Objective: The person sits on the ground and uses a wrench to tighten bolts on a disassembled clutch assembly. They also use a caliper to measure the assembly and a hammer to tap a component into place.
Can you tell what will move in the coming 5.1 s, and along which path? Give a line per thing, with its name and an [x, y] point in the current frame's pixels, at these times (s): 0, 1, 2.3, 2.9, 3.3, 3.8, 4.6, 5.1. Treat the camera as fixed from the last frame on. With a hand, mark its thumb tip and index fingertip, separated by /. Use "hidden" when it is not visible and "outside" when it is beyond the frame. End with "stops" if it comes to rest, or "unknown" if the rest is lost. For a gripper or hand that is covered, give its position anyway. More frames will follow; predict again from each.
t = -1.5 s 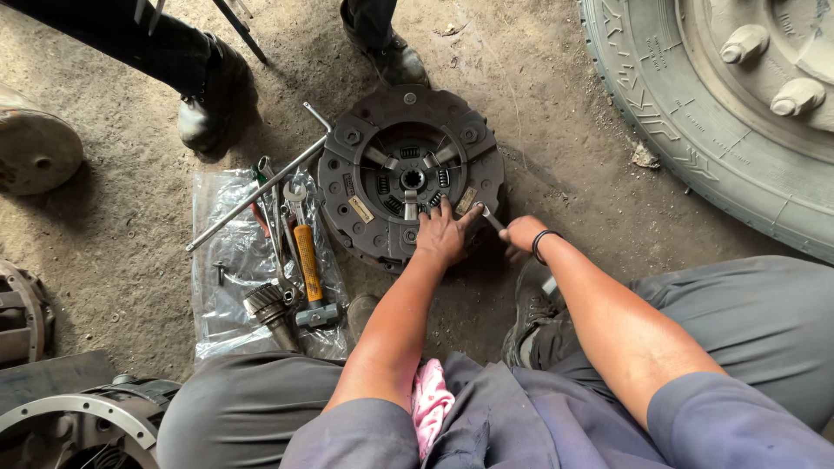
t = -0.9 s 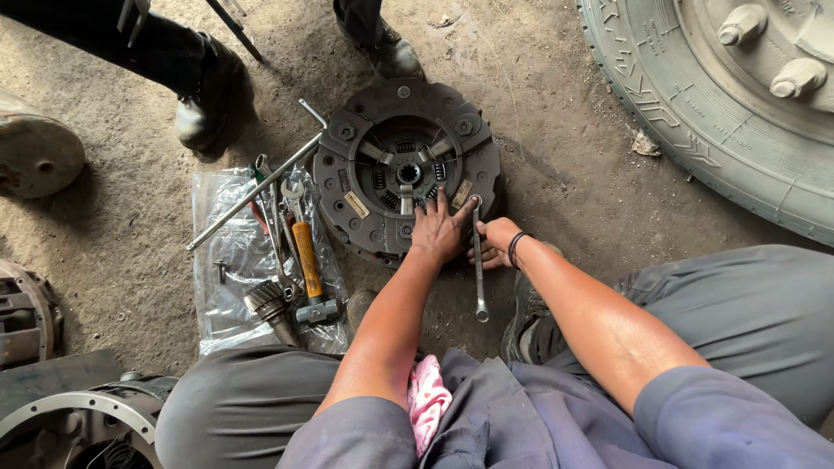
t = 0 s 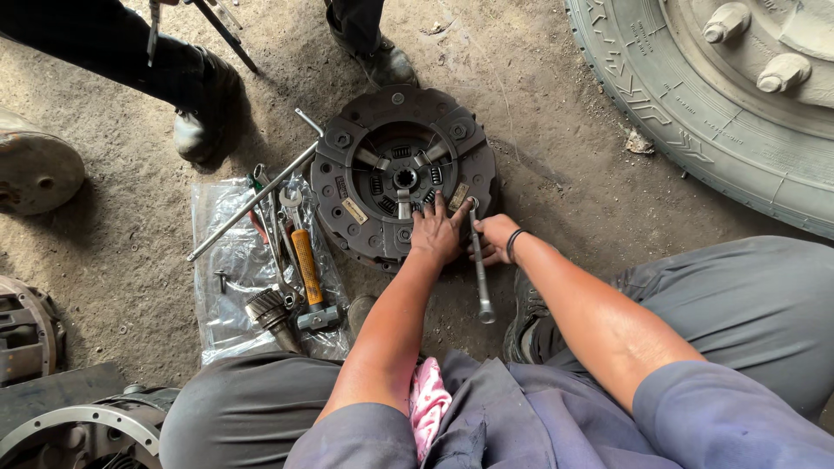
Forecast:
double-ended ring wrench: [480, 262] [497, 285] stops
long steel vernier caliper: [154, 23] hidden [324, 271] [319, 276] [321, 276] [317, 282] [328, 241] [305, 172]
right hand: [476, 224]/[472, 235] [454, 279]/[467, 267] [393, 231]/[386, 208] [396, 233]/[390, 209] [397, 231]/[391, 211] [397, 236]/[389, 212] [378, 208]/[378, 189] [411, 212]/[416, 203]

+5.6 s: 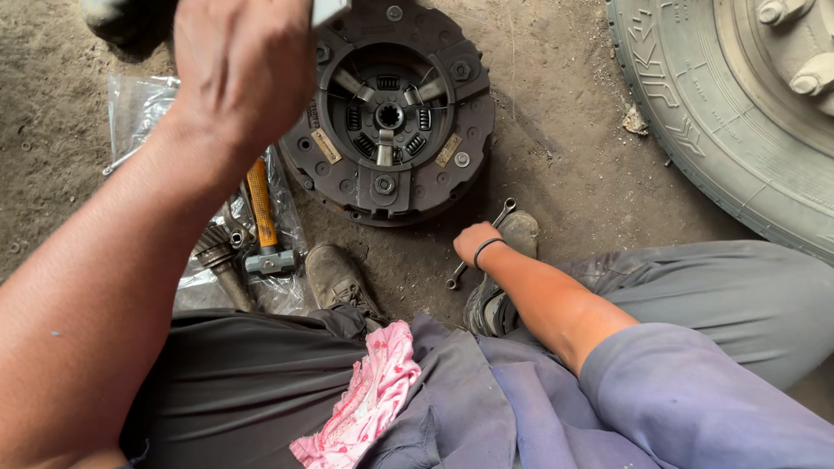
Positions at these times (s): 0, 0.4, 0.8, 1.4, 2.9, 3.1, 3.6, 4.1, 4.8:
long steel vernier caliper: [241, 52] [284, 104] [329, 136] [338, 146] [349, 154] [352, 155] [348, 155] [333, 148] [354, 168]
left hand: outside [337, 64]/[339, 59] [374, 104]/[378, 101] [384, 120]/[386, 113] [399, 128]/[398, 127] [404, 131]/[401, 133] [409, 134]/[404, 135] [377, 123]/[379, 122] [426, 146]/[390, 162]
right hand: [471, 254]/[469, 253] [480, 172]/[493, 175] [455, 154]/[469, 148] stops

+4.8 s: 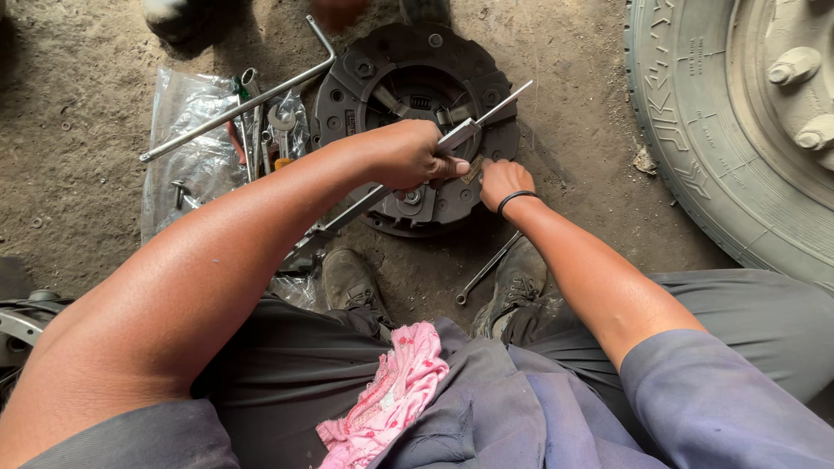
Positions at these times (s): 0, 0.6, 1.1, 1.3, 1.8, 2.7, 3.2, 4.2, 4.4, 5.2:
left hand: [464, 170]/[428, 183] [477, 159]/[425, 178] [475, 162]/[420, 179] [472, 164]/[423, 181] [470, 167]/[420, 183] [468, 166]/[420, 183] [464, 176]/[420, 183] [457, 188]/[424, 186] [457, 186]/[427, 183] [462, 191]/[426, 193]

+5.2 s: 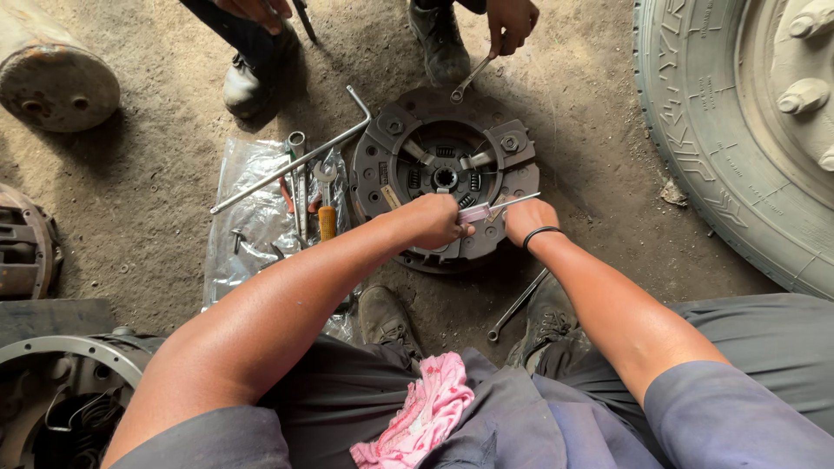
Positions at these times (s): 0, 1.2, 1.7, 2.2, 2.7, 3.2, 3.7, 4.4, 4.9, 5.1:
left hand: [475, 233]/[443, 236] [473, 235]/[445, 236] [467, 240]/[444, 239] [461, 241]/[434, 244] stops
right hand: [509, 217]/[513, 209] [512, 212]/[513, 209] [509, 199]/[513, 195] [516, 202]/[516, 196] [512, 201]/[517, 199] [513, 198]/[514, 196] [509, 201]/[511, 192] stops

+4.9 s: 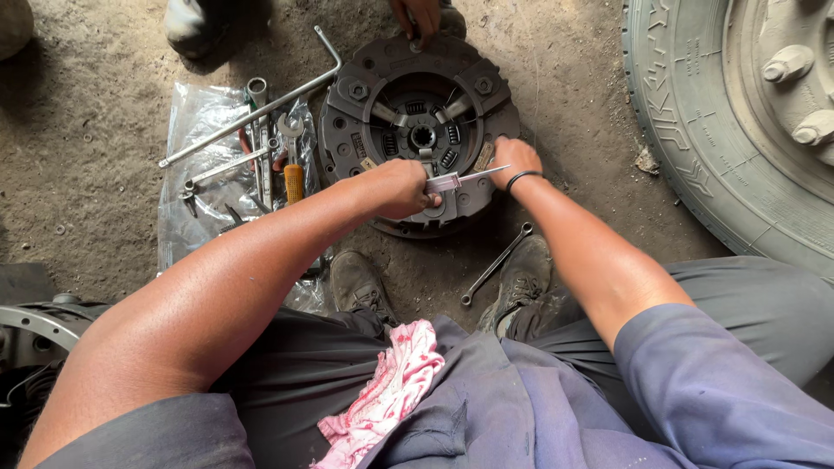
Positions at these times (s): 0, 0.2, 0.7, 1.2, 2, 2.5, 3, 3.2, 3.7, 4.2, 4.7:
long steel vernier caliper: [386, 197] [385, 197] [382, 199] [332, 128] [218, 138] [183, 153] [245, 115] [246, 138] [301, 46] [279, 43] [288, 18]
silver bolt with washer: hidden hidden [499, 161] [421, 174] [348, 233] hidden hidden hidden hidden hidden hidden
left hand: [443, 204]/[416, 206] [441, 205]/[415, 205] [438, 204]/[414, 205] [408, 112]/[374, 129] [230, 76]/[236, 105] [218, 72]/[215, 92] [297, 94]/[277, 101] [286, 151]/[280, 148] [359, 68]/[356, 68] [356, 69]/[354, 65] [296, 38]/outside
right hand: [496, 162]/[501, 152] [494, 161]/[497, 153] [496, 164]/[511, 154] [431, 176]/[423, 165] [340, 238]/[349, 234] [292, 204]/[279, 186] [334, 224]/[339, 229] [394, 204]/[396, 211] [417, 203]/[419, 210] [449, 186]/[454, 186] [512, 169]/[534, 152]

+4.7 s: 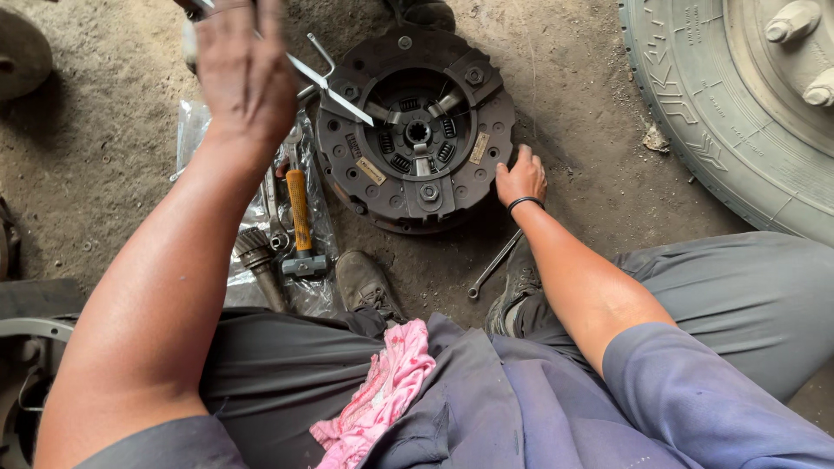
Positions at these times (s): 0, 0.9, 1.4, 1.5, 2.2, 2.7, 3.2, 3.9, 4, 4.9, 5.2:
double-ended ring wrench: [499, 259] [499, 259] [499, 259] [499, 259] [499, 259] [499, 259] [495, 253] [481, 241] [463, 237] [497, 170] [499, 176]
round clutch assembly: [417, 132] [401, 136] [405, 137] [402, 138] [405, 127] stops
left hand: [259, 54]/[261, 12] [390, 178]/[322, 205] [371, 170]/[302, 163] [361, 161]/[297, 140] [451, 184]/[426, 168] [453, 215]/[427, 152] [453, 214]/[430, 152] [445, 171]/[423, 144] [420, 148]/[407, 147] [479, 162]/[473, 123] [467, 164]/[477, 121]
right hand: [500, 164]/[522, 144] [471, 147]/[500, 141] [465, 194]/[497, 188] [446, 215]/[475, 210] [452, 266]/[471, 258] [489, 247]/[488, 243] [472, 265]/[478, 266] [472, 251]/[464, 244] [462, 239]/[458, 235] [488, 166]/[494, 171] [488, 165]/[493, 173]

